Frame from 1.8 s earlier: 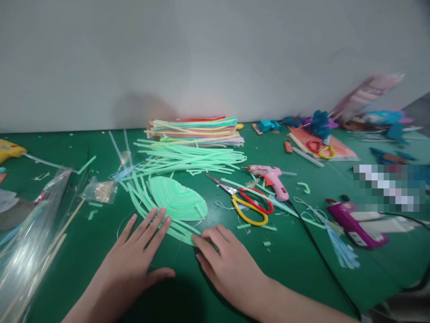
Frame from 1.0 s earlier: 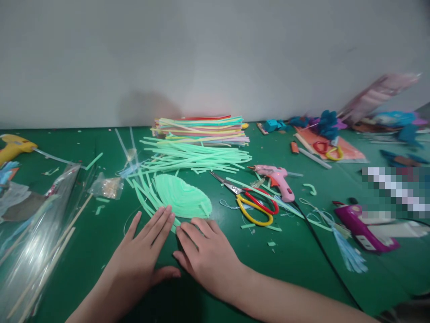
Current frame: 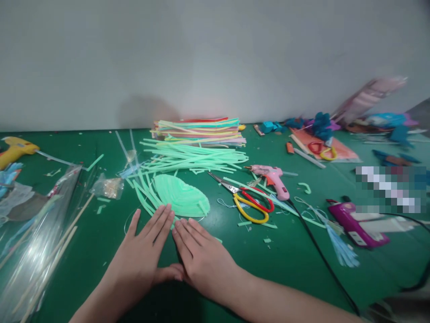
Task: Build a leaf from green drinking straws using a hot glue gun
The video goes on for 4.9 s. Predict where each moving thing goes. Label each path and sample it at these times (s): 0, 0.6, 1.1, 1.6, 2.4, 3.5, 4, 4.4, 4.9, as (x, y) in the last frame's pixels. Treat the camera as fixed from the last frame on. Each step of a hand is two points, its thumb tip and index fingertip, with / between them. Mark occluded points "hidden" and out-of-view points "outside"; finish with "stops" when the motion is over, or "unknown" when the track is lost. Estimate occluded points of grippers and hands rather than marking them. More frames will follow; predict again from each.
thin green strip with a bent tip: hidden hidden hidden hidden (199, 219) (205, 217) (205, 227) (205, 223) (207, 222)
left hand: (183, 270)/(177, 217) (189, 270)/(187, 216) (190, 267)/(190, 220) (190, 267)/(189, 221) (191, 267)/(197, 223) (193, 263)/(197, 224) (191, 262)/(197, 224) (190, 263)/(196, 224) (192, 225)/(193, 219)
right hand: (171, 266)/(174, 232) (239, 192)/(230, 187) (203, 216)/(202, 214) (204, 212)/(205, 214) (208, 214)/(203, 204) (211, 213)/(210, 215) (210, 228)/(208, 230) (231, 204)/(228, 197) (265, 182)/(280, 178)

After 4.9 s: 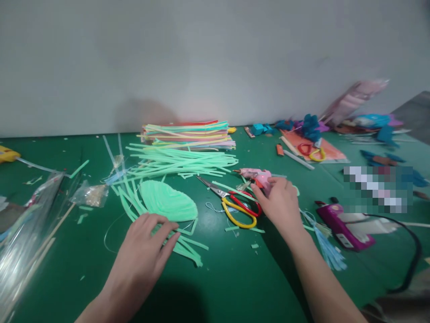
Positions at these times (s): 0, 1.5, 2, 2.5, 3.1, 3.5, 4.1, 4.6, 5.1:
pink hot glue gun: (261, 179) (228, 201) (229, 200) (230, 200) (229, 201) (227, 203) (225, 205) (228, 202) (281, 172)
thin green strip with a bent tip: (192, 229) (190, 217) stops
left hand: (175, 234)/(177, 227) (180, 221)/(180, 220) stops
right hand: (254, 185)/(268, 181) (230, 206)/(236, 202) (230, 204)/(236, 202) (231, 205)/(237, 205) (233, 205)/(237, 209) (231, 206)/(236, 212) (230, 207)/(235, 214) (230, 206)/(236, 211) (272, 180)/(281, 183)

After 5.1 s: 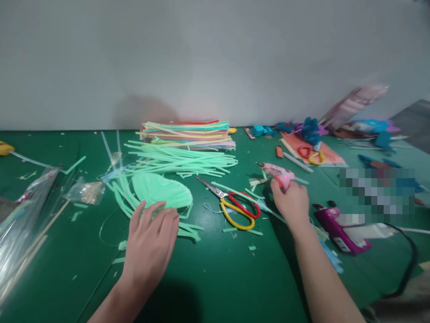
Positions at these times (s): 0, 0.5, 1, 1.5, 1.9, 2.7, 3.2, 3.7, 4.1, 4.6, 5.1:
thin green strip with a bent tip: (187, 214) (187, 214) (187, 215) (191, 213) (195, 210) (196, 207) (193, 201) (195, 204) (196, 206) (194, 203) hidden
left hand: (176, 220)/(179, 217) (176, 220)/(179, 217) (176, 220)/(179, 217) (181, 221)/(182, 220) (186, 228)/(186, 203) (188, 234)/(189, 207) stops
right hand: (271, 181)/(279, 185) (244, 189)/(249, 187) (190, 211)/(190, 212) (201, 212)/(198, 214) (204, 208)/(201, 210) (205, 202)/(202, 206) (200, 199)/(195, 201) (197, 207)/(197, 199) (198, 207)/(198, 208) (196, 205)/(197, 203) (196, 205)/(191, 192)

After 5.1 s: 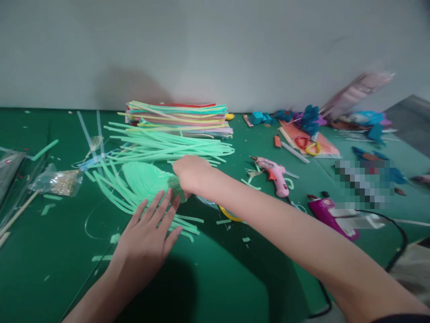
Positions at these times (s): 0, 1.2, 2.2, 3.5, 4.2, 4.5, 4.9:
pink hot glue gun: (273, 170) (273, 170) (273, 170) (283, 159) (230, 201) (227, 202) (225, 204)
left hand: (178, 226)/(179, 200) (146, 228)/(145, 200) (145, 228)/(143, 194) (170, 217)/(170, 215) (170, 210)/(169, 214) stops
right hand: (187, 196)/(183, 183) (172, 187)/(170, 190) (153, 201)/(154, 201) (271, 172)/(291, 167) (228, 202)/(231, 213) (225, 204)/(228, 213) (222, 205)/(221, 201)

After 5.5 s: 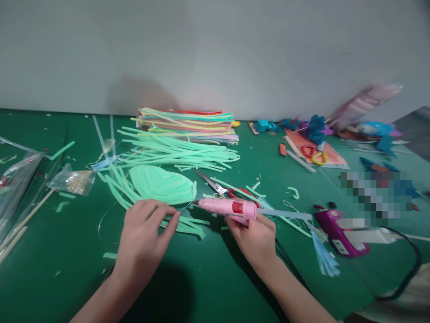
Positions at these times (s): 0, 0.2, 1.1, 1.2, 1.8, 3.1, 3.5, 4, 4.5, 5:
pink hot glue gun: (233, 209) (231, 209) (232, 210) (230, 212) (232, 212) (234, 210) (233, 210) (231, 212) (277, 173) (279, 181)
left hand: (177, 214)/(175, 216) (177, 214)/(176, 216) (177, 214)/(175, 216) (177, 214)/(175, 216) (176, 214)/(174, 217) (176, 214)/(174, 217) (177, 214)/(175, 216) (177, 214)/(175, 217) (172, 222)/(174, 211) (166, 255)/(167, 214)
right hand: (228, 209)/(225, 205) (227, 209)/(224, 204) (228, 210)/(225, 204) (227, 210)/(224, 204) (227, 210)/(225, 203) (228, 209)/(226, 202) (227, 209)/(224, 203) (228, 210)/(224, 204) (266, 181)/(277, 185) (238, 202)/(238, 198)

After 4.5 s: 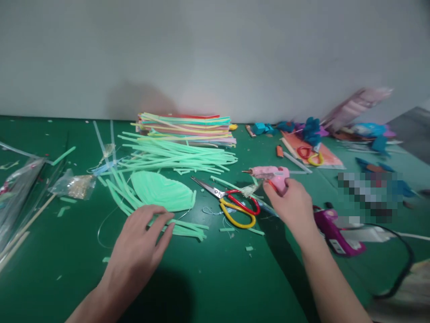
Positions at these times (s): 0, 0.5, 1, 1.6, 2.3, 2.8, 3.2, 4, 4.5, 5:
left hand: (171, 224)/(173, 213) (166, 257)/(167, 216) (181, 238)/(179, 201) (188, 237)/(191, 206) (189, 241)/(190, 208) (187, 246)/(191, 217) (185, 244)/(191, 216) (186, 247)/(191, 217) (172, 255)/(174, 214) (166, 253)/(171, 222)
right hand: (263, 183)/(274, 187) (235, 204)/(236, 199) (204, 222)/(203, 226) (206, 211)/(206, 216) (207, 210)/(203, 214) (202, 200)/(194, 202) (193, 198)/(184, 201) (193, 211)/(191, 206) (193, 212)/(193, 200) (187, 205)/(185, 210)

